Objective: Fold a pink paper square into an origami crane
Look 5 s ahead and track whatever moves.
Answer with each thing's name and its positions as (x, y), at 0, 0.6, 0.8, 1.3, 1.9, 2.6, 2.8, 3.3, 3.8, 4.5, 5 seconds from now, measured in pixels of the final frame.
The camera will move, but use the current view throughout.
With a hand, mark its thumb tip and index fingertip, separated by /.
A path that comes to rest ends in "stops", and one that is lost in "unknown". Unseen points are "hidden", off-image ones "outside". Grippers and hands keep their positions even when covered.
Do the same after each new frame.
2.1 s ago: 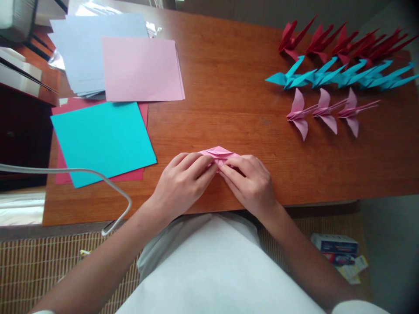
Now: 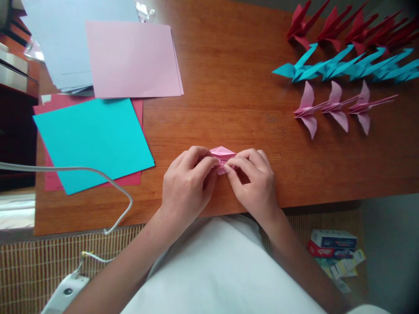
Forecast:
right hand: (228, 166)/(226, 170) (225, 173)/(222, 172) (226, 169)/(223, 169) (227, 173)/(221, 172) (228, 166)/(226, 171) (228, 164)/(226, 169) (228, 163)/(225, 166) (235, 166)/(227, 167) (238, 168)/(231, 167) (238, 168)/(237, 170) (238, 163)/(240, 159)

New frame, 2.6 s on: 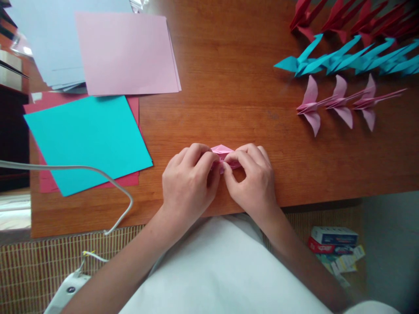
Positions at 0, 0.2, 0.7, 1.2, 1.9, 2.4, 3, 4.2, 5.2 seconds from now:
right hand: (228, 163)/(227, 168) (228, 162)/(225, 165) (236, 165)/(227, 166) (239, 167)/(231, 166) (239, 167)/(237, 169) (239, 162)/(241, 158) (245, 162)/(242, 160) (238, 171)/(229, 170) (239, 170)/(235, 171)

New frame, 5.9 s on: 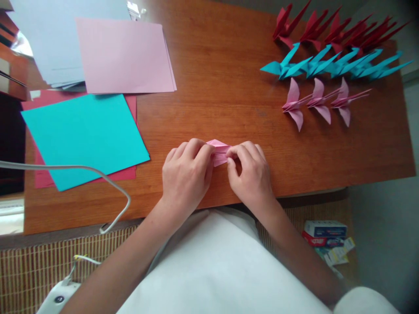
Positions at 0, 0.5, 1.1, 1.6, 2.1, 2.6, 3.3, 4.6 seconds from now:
left hand: (211, 155)/(212, 154) (211, 156)/(213, 155) (192, 164)/(204, 159) (200, 163)/(211, 154) (211, 160)/(221, 149) (210, 155)/(214, 149) (213, 161)/(220, 154) (212, 159)/(215, 158)
right hand: (234, 159)/(228, 161) (222, 155)/(227, 161) (232, 154)/(231, 158) (222, 160)/(214, 151) (226, 157)/(219, 153) (230, 154)/(226, 154) (225, 167)/(218, 161) (226, 159)/(224, 163)

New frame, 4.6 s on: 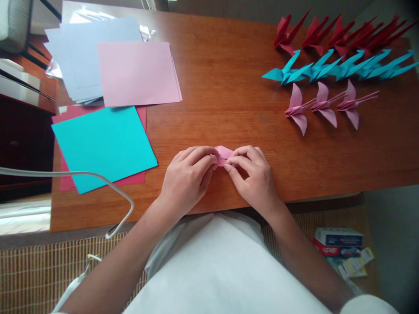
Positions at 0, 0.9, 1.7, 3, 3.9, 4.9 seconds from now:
left hand: (216, 164)/(219, 163) (215, 160)/(219, 163) (216, 160)/(221, 162) (216, 161)/(220, 161) (208, 163)/(221, 157) (210, 177)/(224, 164)

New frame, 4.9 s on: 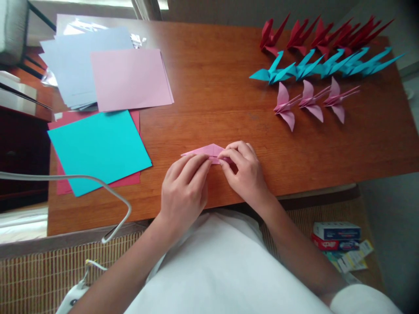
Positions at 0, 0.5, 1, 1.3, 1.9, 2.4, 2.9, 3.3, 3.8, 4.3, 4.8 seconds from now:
partly folded pink origami paper: (212, 154) (211, 153) (211, 154) (214, 157) (218, 157) (219, 156) (222, 151) (223, 150) (219, 156) (225, 157) (221, 159)
left hand: (203, 175)/(215, 162) (231, 198)/(218, 163) (237, 208)/(221, 166) (226, 199)/(216, 166) (222, 183)/(224, 162) (225, 182)/(223, 162) (214, 175)/(226, 159) (208, 168)/(225, 155) (210, 167)/(226, 153) (214, 168)/(228, 159) (212, 168)/(219, 162)
right hand: (224, 159)/(219, 161) (224, 159)/(219, 162) (224, 147)/(218, 144) (216, 148)/(214, 147) (230, 121)/(229, 119) (243, 89)/(244, 88) (240, 88)/(243, 85) (235, 90)/(232, 88) (215, 125)/(208, 127) (228, 148)/(220, 150) (224, 168)/(221, 164)

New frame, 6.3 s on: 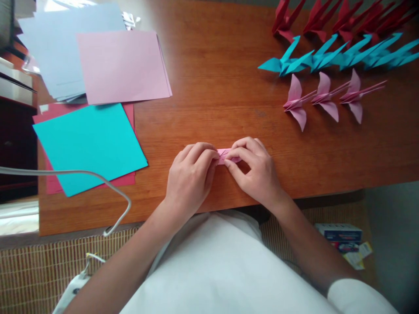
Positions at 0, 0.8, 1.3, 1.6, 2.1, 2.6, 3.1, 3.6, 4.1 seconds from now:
partly folded pink origami paper: (222, 156) (222, 156) (223, 156) (224, 156) (222, 157) (222, 157) (220, 157) (216, 155) (227, 142)
left hand: (217, 159)/(219, 161) (217, 159)/(219, 161) (217, 160)/(220, 159) (212, 161)/(219, 160) (209, 163)/(220, 160) (213, 161)/(220, 160) (193, 162)/(213, 152) (192, 167)/(195, 148) (234, 160)/(230, 159)
right hand: (228, 159)/(226, 162) (229, 159)/(228, 163) (236, 161)/(228, 161) (244, 160)/(231, 161) (228, 159)/(227, 160) (227, 159)/(227, 160) (232, 152)/(229, 149) (224, 157)/(224, 156) (227, 155)/(233, 149)

